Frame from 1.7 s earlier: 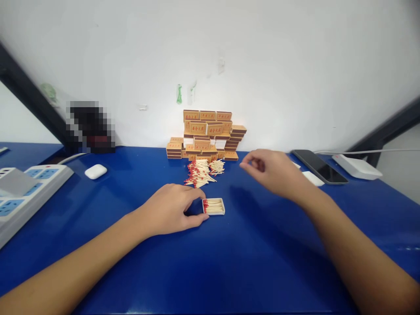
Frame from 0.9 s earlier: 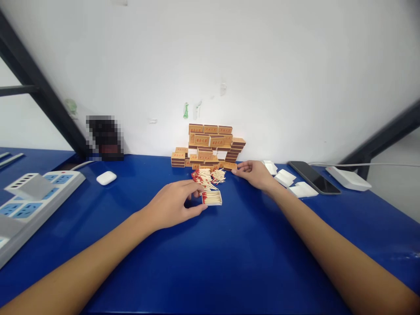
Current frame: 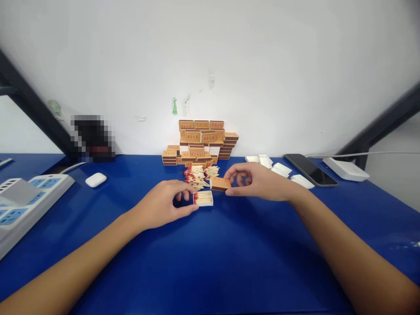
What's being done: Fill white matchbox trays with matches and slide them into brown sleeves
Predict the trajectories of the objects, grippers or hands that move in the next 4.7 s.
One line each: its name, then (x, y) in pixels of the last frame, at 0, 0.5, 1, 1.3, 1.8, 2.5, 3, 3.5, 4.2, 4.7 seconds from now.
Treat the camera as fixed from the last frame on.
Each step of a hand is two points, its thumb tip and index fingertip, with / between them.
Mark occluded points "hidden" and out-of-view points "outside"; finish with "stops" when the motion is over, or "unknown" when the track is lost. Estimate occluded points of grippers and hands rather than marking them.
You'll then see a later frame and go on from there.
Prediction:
white matchbox tray: (203, 199) (204, 205) (218, 190) (214, 192) (212, 186) (205, 192) (181, 200) (181, 204) hidden hidden
brown matchbox sleeve: (220, 184) (199, 195) (193, 190) (194, 191) (195, 188) (196, 191) (185, 197) (184, 200) (153, 175) (154, 176)
left hand: (197, 206)/(196, 195) (198, 206)/(196, 190) (192, 200)/(190, 185) (193, 202)/(193, 186) (193, 201)/(192, 184) (200, 201)/(201, 183) (205, 199)/(209, 192) (202, 204)/(209, 191) (170, 178)/(163, 165) (158, 180)/(156, 177)
right hand: (227, 195)/(228, 184) (210, 212)/(210, 191) (224, 197)/(224, 188) (221, 200)/(220, 189) (216, 195)/(219, 184) (200, 204)/(204, 188) (202, 203)/(200, 196) (205, 201)/(205, 204) (207, 203)/(206, 207) (207, 203)/(208, 208)

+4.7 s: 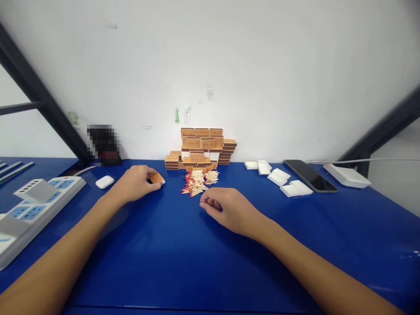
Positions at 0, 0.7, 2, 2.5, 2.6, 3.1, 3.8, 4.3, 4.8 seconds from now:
brown matchbox sleeve: (157, 179) (172, 150) stops
white matchbox tray: (264, 167) (264, 167) (264, 166) (253, 163) (240, 168) (201, 206) stops
bunch of red-tipped matches: hidden hidden hidden hidden hidden hidden (206, 183) (204, 207) (203, 212)
left hand: (160, 183)/(159, 180) (178, 148)/(168, 146) (178, 183)/(179, 178) (185, 191)/(187, 186) (186, 192)/(189, 186) (198, 215)/(196, 197) (196, 214)/(196, 206) (197, 217)/(198, 210) (198, 217)/(197, 211)
right hand: (205, 204)/(205, 208) (206, 204)/(207, 209) (262, 166)/(265, 168) (258, 171)/(257, 173) (249, 175)/(247, 176) (209, 198)/(208, 201) (208, 188)/(211, 191) (212, 210)/(214, 213) (210, 211)/(210, 215)

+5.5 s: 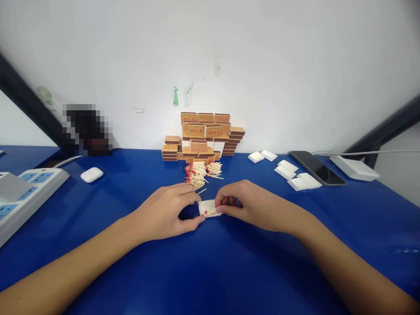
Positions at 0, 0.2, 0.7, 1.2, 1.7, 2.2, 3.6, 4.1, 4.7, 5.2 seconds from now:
bunch of red-tipped matches: hidden hidden hidden hidden hidden (216, 176) (207, 205) (207, 213) stops
right hand: (219, 208)/(218, 213) (217, 207)/(217, 213) (221, 210)/(222, 214) (219, 209)/(219, 214) (213, 209)/(216, 213) (223, 183)/(223, 182) (218, 206)/(220, 210) (212, 208)/(211, 210) (211, 213)/(216, 218) (215, 168)/(218, 165)

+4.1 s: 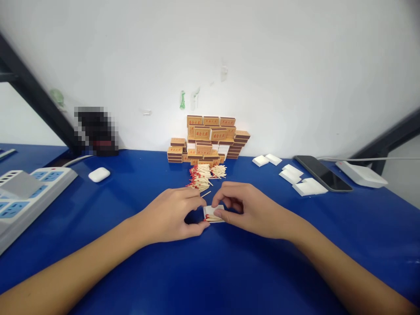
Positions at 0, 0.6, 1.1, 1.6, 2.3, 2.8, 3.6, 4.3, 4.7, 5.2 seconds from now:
bunch of red-tipped matches: hidden hidden (217, 169) (221, 175) (217, 199) (212, 213) stops
right hand: (218, 211)/(217, 213) (216, 216)/(222, 221) (220, 171)/(222, 168) (229, 176)/(231, 180) (225, 201)/(230, 207) (218, 213)/(221, 218) (225, 187)/(227, 186) (224, 173)/(226, 176) (228, 178)/(231, 180) (230, 178)/(233, 182)

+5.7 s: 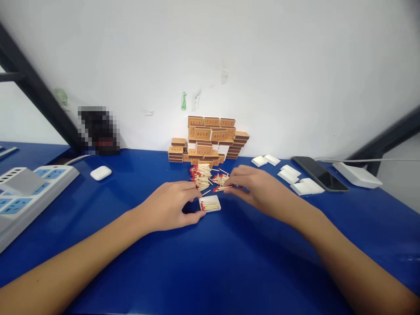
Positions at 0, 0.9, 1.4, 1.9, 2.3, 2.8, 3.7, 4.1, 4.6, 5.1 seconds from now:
bunch of red-tipped matches: (220, 189) (211, 204) (211, 203) (211, 203) (211, 202) (211, 203) (207, 205) (207, 205) (212, 205) (212, 205)
right hand: (226, 188)/(226, 192) (218, 199)/(219, 204) (219, 198)/(217, 204) (221, 202)/(223, 208) (219, 198)/(220, 205) (219, 199)/(218, 204) (212, 208)/(208, 212) (210, 207)/(213, 211) (230, 175)/(235, 181) (235, 175)/(235, 180)

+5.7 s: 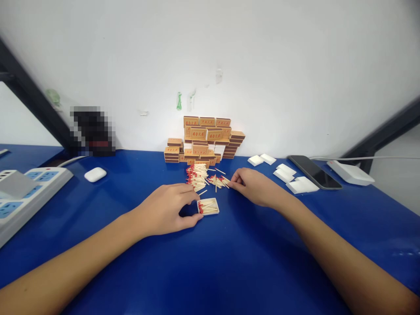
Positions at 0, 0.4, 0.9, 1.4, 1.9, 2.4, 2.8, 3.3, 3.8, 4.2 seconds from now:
bunch of red-tipped matches: (224, 181) (224, 183) (222, 183) (207, 205) (208, 206) (205, 206) stops
right hand: (229, 182)/(233, 187) (227, 183)/(232, 189) (226, 182)/(230, 188) (211, 205)/(215, 209) (213, 204)/(213, 209) (212, 203)/(212, 209) (213, 205)/(213, 211) (214, 205)/(213, 211) (216, 206)/(219, 212) (214, 206)/(218, 212)

